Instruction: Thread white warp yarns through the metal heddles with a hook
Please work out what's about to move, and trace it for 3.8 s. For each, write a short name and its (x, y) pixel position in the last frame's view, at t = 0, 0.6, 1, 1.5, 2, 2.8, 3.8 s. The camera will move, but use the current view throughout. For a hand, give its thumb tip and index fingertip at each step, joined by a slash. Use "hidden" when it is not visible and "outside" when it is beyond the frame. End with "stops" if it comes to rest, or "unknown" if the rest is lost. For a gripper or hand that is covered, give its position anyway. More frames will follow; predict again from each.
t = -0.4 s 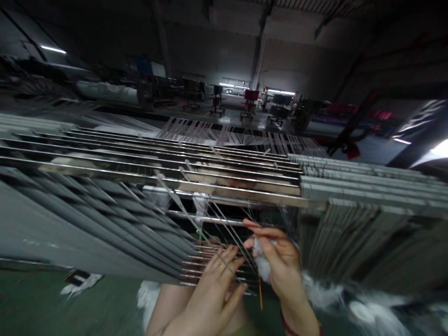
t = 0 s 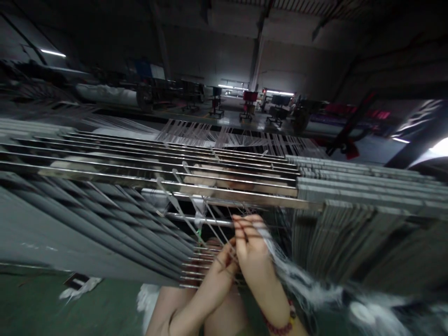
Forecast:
bundle of white warp yarns: (273, 250) (273, 241) (278, 233) (275, 243) (281, 242) (278, 255) (290, 265)
bunch of thin metal heddles: (210, 233) (199, 224) (196, 220) (199, 230) (196, 225) (221, 235) (198, 230)
left hand: (237, 252)/(238, 238) (221, 232)/(225, 229) (216, 224)/(216, 214) (224, 260)/(220, 262) (212, 241)/(211, 239) (224, 279)/(235, 273) (215, 232)/(215, 225)
right hand: (241, 227)/(233, 221) (234, 221)/(228, 220) (241, 224)/(233, 222) (231, 229)/(226, 228) (242, 228)/(239, 229) (234, 256)/(225, 257) (251, 265)/(237, 260)

